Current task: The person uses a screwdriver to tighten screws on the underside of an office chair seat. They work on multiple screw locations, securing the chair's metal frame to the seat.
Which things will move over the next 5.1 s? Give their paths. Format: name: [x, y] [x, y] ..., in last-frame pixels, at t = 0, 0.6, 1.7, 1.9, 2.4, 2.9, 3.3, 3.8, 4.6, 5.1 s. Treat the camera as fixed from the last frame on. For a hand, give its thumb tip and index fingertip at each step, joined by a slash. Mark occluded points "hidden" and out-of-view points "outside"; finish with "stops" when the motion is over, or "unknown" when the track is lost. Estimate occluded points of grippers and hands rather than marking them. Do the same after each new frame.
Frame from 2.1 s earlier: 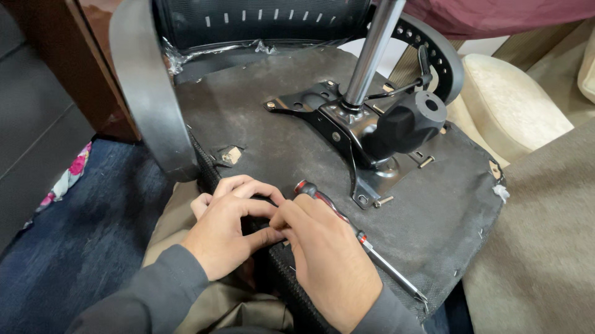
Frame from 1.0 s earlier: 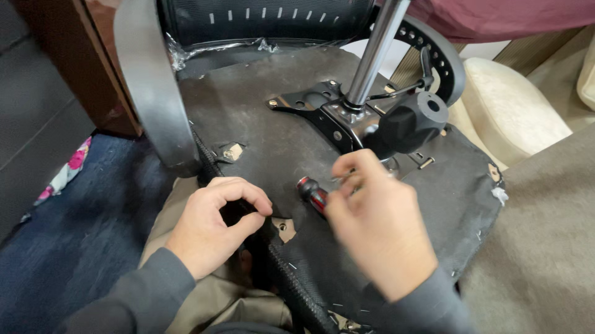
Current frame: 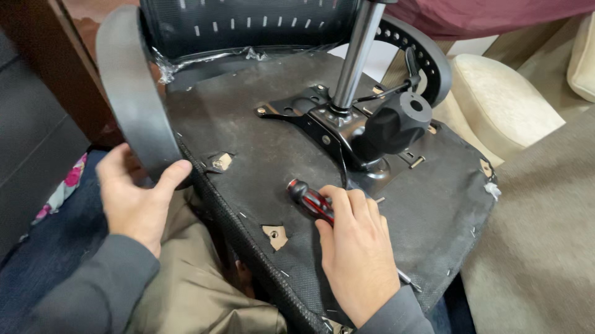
red and black screwdriver: [342, 224] [347, 216] [347, 206] [341, 199] [323, 177] [314, 150] [272, 75] [259, 69] [243, 91] [259, 98]
black office chair seat with metal base: [324, 171] [323, 169] [316, 165] [310, 161] [294, 153] [292, 151] [278, 132] [289, 138] stops
metal screw: [217, 164] [217, 164] [217, 164] [217, 164] [217, 164] [217, 164] [217, 164] [224, 162] [228, 180] [228, 182]
left hand: [184, 166]/[131, 142] [206, 176]/[193, 177] [254, 215]/[240, 233] [253, 211]/[244, 233] [264, 222]/[244, 251] [235, 220]/[239, 227] [190, 156]/[192, 137] [209, 166]/[216, 149] [216, 176]/[221, 161] [215, 177]/[220, 163]
right hand: [320, 225]/[324, 193] [325, 218]/[323, 189] [329, 211]/[322, 183] [325, 204]/[318, 176] [309, 186]/[301, 159] [302, 158]/[296, 129] [265, 83]/[290, 60] [256, 77]/[273, 62] [231, 116]/[240, 93] [244, 115]/[265, 95]

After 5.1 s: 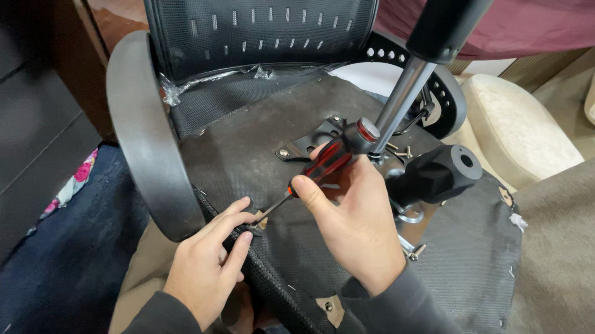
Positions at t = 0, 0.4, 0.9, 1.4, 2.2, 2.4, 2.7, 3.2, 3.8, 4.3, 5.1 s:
red and black screwdriver: [319, 169] [313, 186] [315, 170] [316, 171] [315, 173] [315, 174] [320, 173] [313, 172] [314, 169] [321, 170] [320, 172]
left hand: [253, 237]/[254, 218] [253, 237]/[254, 217] [252, 235]/[252, 216] [248, 238]/[252, 216] [252, 239]/[250, 210] [250, 244]/[251, 206] [250, 245]/[249, 202] [249, 245]/[247, 201] [244, 244]/[251, 215] stops
right hand: [296, 182]/[315, 156] [277, 201]/[293, 183] [288, 190]/[307, 163] [298, 188]/[312, 150] [287, 193]/[301, 165] [287, 193]/[301, 162] [299, 187]/[314, 159] [294, 188]/[305, 155] [291, 192]/[309, 167] [298, 186]/[316, 151] [293, 178]/[309, 158]

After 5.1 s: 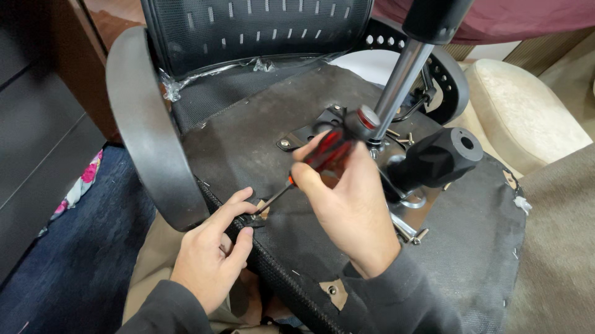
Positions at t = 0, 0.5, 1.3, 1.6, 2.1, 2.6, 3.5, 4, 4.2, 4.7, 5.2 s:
red and black screwdriver: [320, 158] [314, 155] [328, 165] [325, 164] [328, 164] [313, 155] [304, 152] [308, 161] [308, 150] [307, 149] [312, 162]
left hand: [249, 234]/[255, 204] [249, 233]/[253, 206] [249, 234]/[251, 191] [249, 233]/[253, 200] [248, 234]/[253, 205] [248, 235]/[249, 191] [248, 235]/[251, 199] stops
right hand: [293, 165]/[309, 144] [294, 174]/[311, 143] [313, 177]/[330, 152] [306, 179]/[321, 152] [311, 179]/[326, 152] [286, 167]/[295, 144] [295, 168]/[304, 129] [288, 167]/[301, 138] [296, 167]/[311, 125] [292, 162]/[304, 124] [289, 164]/[303, 137]

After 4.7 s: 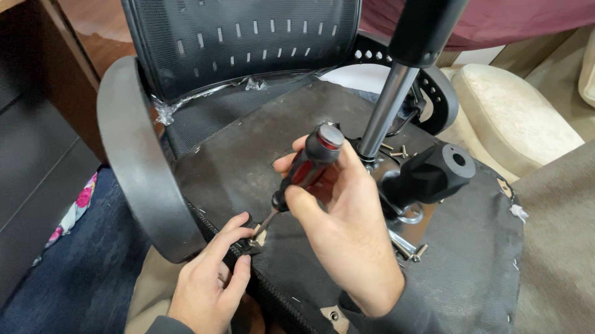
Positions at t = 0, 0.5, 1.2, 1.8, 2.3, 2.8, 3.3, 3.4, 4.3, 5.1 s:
red and black screwdriver: [300, 176] [306, 188] [301, 187] [290, 179] [274, 182] [293, 177] [283, 180] [279, 170] [270, 172] [260, 169]
right hand: [285, 191]/[296, 150] [282, 192]/[296, 163] [275, 196]/[286, 166] [282, 192]/[296, 153] [263, 195]/[281, 154] [270, 189]/[281, 168] [263, 194]/[272, 169] [270, 186]/[273, 159] [266, 196]/[263, 155] [259, 189]/[259, 150]

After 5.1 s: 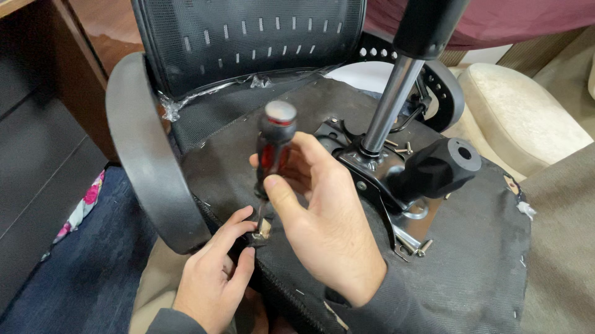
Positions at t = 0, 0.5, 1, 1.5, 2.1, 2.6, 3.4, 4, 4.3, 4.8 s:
red and black screwdriver: [270, 162] [289, 161] [291, 168] [286, 179] [291, 173] [291, 167] [282, 167] [278, 172] [270, 186] [287, 186]
right hand: [268, 182]/[268, 143] [276, 179]/[284, 140] [268, 185]/[281, 153] [258, 193]/[271, 165] [265, 185]/[273, 166] [276, 186]/[282, 149] [271, 186]/[275, 152] [251, 190]/[265, 154] [241, 196]/[252, 171] [262, 206]/[271, 173]

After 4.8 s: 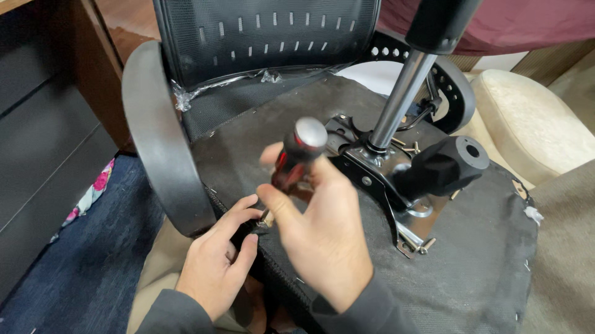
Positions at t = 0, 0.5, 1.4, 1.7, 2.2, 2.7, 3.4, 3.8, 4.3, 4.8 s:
red and black screwdriver: [288, 173] [304, 158] [312, 162] [309, 163] [301, 166] [300, 164] [311, 162] [310, 163] [296, 158] [304, 169]
right hand: [263, 191]/[273, 161] [299, 169]/[307, 134] [296, 165]/[302, 140] [295, 173]/[309, 136] [285, 180]/[294, 144] [289, 178]/[296, 142] [297, 173]/[307, 141] [297, 167]/[316, 128] [283, 169]/[291, 151] [284, 185]/[293, 154]

